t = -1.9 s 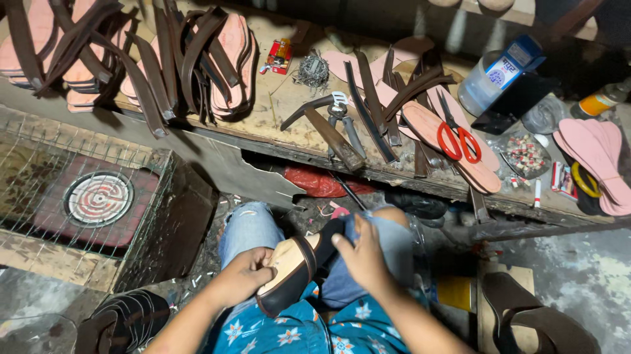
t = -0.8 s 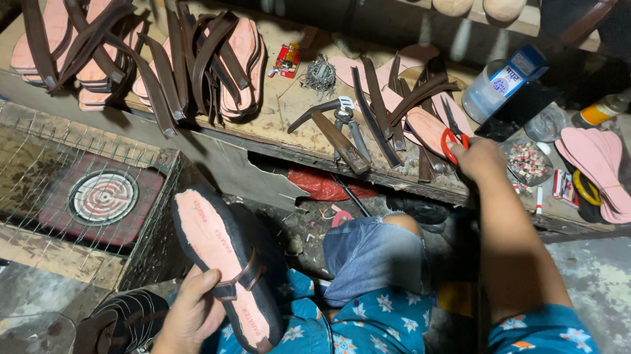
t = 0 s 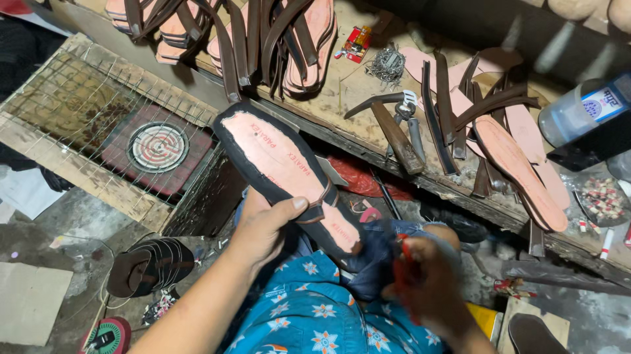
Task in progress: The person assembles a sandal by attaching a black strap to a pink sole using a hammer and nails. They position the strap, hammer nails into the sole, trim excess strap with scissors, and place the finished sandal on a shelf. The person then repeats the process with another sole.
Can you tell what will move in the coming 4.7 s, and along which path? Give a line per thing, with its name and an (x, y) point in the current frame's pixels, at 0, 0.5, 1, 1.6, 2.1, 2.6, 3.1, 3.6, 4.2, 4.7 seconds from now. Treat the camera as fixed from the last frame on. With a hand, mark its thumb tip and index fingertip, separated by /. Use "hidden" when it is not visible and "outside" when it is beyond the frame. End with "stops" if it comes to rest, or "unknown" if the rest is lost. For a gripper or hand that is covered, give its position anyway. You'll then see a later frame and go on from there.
black sandal with brown strap on a wooden last: (291, 182) (278, 185) (280, 193) (291, 203) (311, 228) (274, 208) (254, 207) (251, 198) (270, 198) (258, 196)
red-handled scissors: (402, 261) (375, 246) (374, 249) (372, 242) (529, 160) (521, 145) (520, 159) stops
metal pincers: (410, 128) (410, 128) (410, 128) (410, 128) (410, 128) (410, 128) (409, 122) (428, 107) (376, 192) (343, 256)
left hand: (303, 203)/(307, 170) (314, 211)/(308, 188) (320, 218)/(310, 198) (308, 219)/(283, 183) (309, 253)/(320, 202) (277, 211)/(276, 187) (238, 194)/(234, 174) (244, 197)/(240, 156) (249, 158)/(275, 159) (231, 150)/(259, 153)
right hand: (390, 277)/(407, 246) (374, 275)/(394, 241) (372, 270)/(388, 249) (373, 254)/(392, 237) (508, 165)/(534, 173) (499, 154)/(515, 157) (412, 136)/(426, 126) (444, 101)/(457, 96) (401, 180)/(383, 168) (367, 234)/(349, 233)

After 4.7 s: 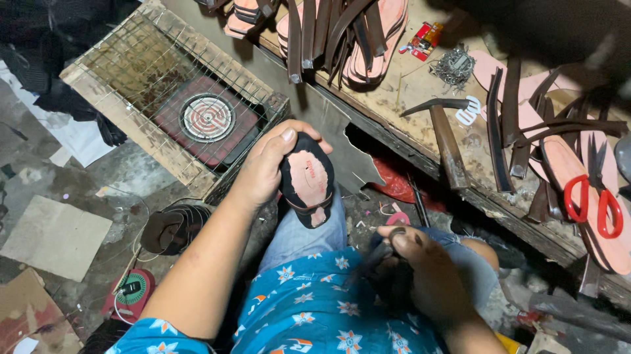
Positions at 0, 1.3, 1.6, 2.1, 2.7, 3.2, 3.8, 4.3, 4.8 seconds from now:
black sandal with brown strap on a wooden last: (307, 180) (322, 178) (326, 178) (330, 181) (322, 182) (324, 181) (356, 185) (352, 188) (337, 190)
metal pincers: (385, 256) (360, 185) (362, 188) (354, 199) (352, 192) (400, 269) (402, 196) (432, 186) (467, 129)
left hand: (290, 131)/(314, 137) (309, 120)/(334, 129) (315, 120)/(338, 128) (324, 140)/(344, 146) (310, 133)/(336, 142) (311, 134)/(336, 143) (352, 160)/(364, 161) (357, 167)/(362, 163) (347, 194)/(347, 161)
right hand: (406, 238)/(386, 233) (366, 209)/(370, 191) (366, 210)/(370, 194) (374, 223)/(377, 205) (354, 206)/(354, 191) (420, 277)/(422, 253) (363, 208)/(376, 192) (402, 182)/(413, 173) (456, 139)/(474, 122)

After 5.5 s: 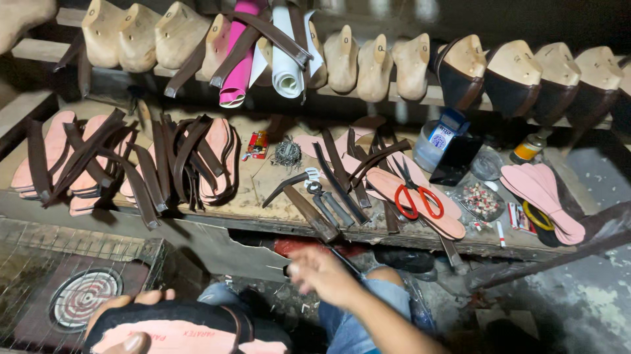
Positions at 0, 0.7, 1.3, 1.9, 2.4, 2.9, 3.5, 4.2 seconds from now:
black sandal with brown strap on a wooden last: (187, 332) (225, 317) (210, 312) (218, 315) (205, 330) (166, 330) (362, 176) (418, 62)
wooden shoe last marked 0: (411, 67) (411, 67) (413, 62) (427, 47) (258, 293) (277, 353) (316, 353) (312, 343)
left hand: (144, 326)/(134, 292) (194, 301)/(230, 292) (183, 302)/(232, 287) (191, 308)/(235, 300) (169, 320)/(207, 308) (127, 317)/(173, 288) (290, 345)/(290, 304) (293, 341)/(302, 325)
right hand: (297, 264)/(292, 258) (310, 319)/(296, 267) (406, 63)/(434, 69) (450, 68)/(445, 60) (307, 310)/(276, 291) outside/(286, 333) (401, 238)/(377, 207) (410, 73)/(441, 55)

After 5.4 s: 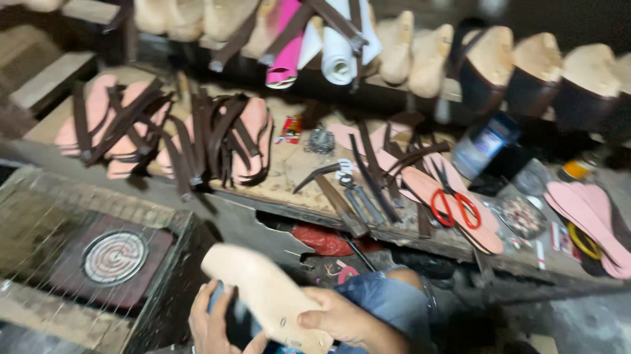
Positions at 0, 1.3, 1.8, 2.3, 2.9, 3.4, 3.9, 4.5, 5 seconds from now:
red-handled scissors: (452, 199) (452, 199) (452, 199) (452, 199) (452, 199) (452, 199) (452, 199) (445, 193) (399, 193)
pale wooden shoe last: hidden hidden hidden outside (309, 313) (311, 301) (304, 304) (308, 315) (311, 314)

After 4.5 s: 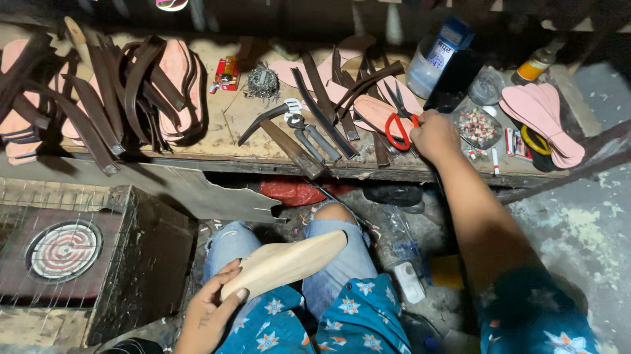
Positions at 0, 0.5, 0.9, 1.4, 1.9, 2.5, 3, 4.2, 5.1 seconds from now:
red-handled scissors: (402, 118) (353, 125) (320, 132) stops
pale wooden shoe last: (286, 264) (288, 262) (283, 263) (286, 262) (287, 262) (285, 250) (275, 245) (290, 251) (274, 247)
pink insole: (386, 118) (386, 118) (386, 118) (403, 119) (402, 120) (354, 197) (308, 236) (300, 241) (274, 262)
left hand: (242, 292)/(242, 275) (244, 290)/(244, 272) (243, 290)/(242, 270) (246, 290)/(243, 270) (245, 290)/(243, 269) (241, 258)/(246, 243) (261, 265)/(246, 241) (255, 278)/(246, 236) (209, 288)/(211, 266)
right hand: (417, 126)/(421, 114) (370, 136)/(379, 128) (343, 134)/(349, 122) (407, 147)/(424, 117) (407, 150)/(424, 120) (357, 206)/(350, 203) (297, 301)/(292, 277) (282, 277)/(270, 238) (330, 249)/(335, 236)

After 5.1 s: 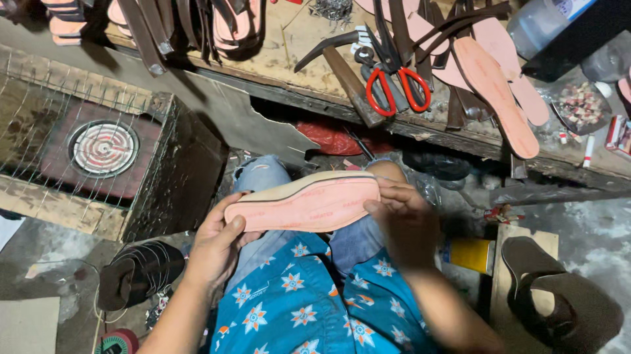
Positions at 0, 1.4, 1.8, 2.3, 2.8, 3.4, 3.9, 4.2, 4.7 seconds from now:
pale wooden shoe last: (311, 192) (328, 192) (327, 193) (324, 191) (327, 195) (324, 195) (326, 185) stops
pink insole: (306, 206) (329, 188) (332, 187) (331, 187) (329, 192) stops
left hand: (240, 217)/(243, 195) (280, 186)/(279, 172) (284, 200)/(281, 172) (288, 212)/(283, 174) (293, 219)/(287, 180) (291, 219)/(289, 184) stops
right hand: (370, 207)/(379, 195) (368, 198)/(379, 171) (317, 213)/(315, 174) (316, 215)/(314, 176) (315, 218)/(314, 181) (316, 219)/(313, 167) (356, 29)/(359, 17) (335, 25)/(337, 6) (341, 14)/(343, 13)

